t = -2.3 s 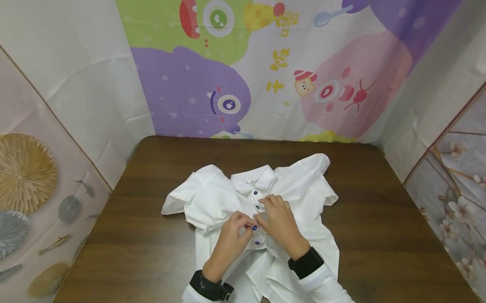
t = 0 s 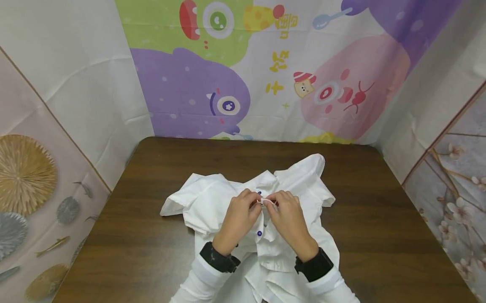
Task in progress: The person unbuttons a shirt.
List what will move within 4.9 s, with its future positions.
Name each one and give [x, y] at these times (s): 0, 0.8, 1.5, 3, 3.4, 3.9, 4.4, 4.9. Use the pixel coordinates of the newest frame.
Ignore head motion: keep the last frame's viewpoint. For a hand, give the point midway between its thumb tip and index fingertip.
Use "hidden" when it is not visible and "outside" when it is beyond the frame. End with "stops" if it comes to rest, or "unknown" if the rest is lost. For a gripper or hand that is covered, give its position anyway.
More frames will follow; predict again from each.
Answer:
left hand: [257, 200] [249, 206] [246, 213] [254, 192] [251, 217] [250, 202] [239, 209] [231, 180]
right hand: [263, 198] [276, 201] [258, 196] [269, 185] [271, 213] [274, 199] [274, 197] [293, 174]

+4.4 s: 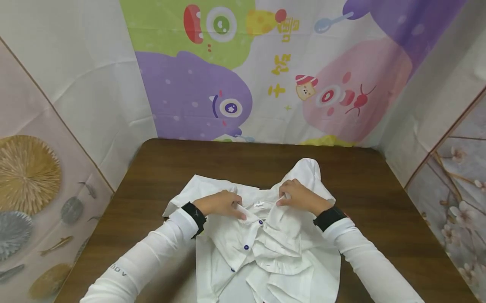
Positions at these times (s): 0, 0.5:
left hand: [241, 211] [233, 182]
right hand: [276, 199] [295, 177]

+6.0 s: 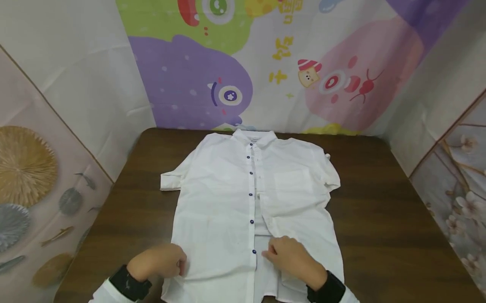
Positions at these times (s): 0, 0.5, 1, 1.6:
right hand: [266, 253] [299, 248] unknown

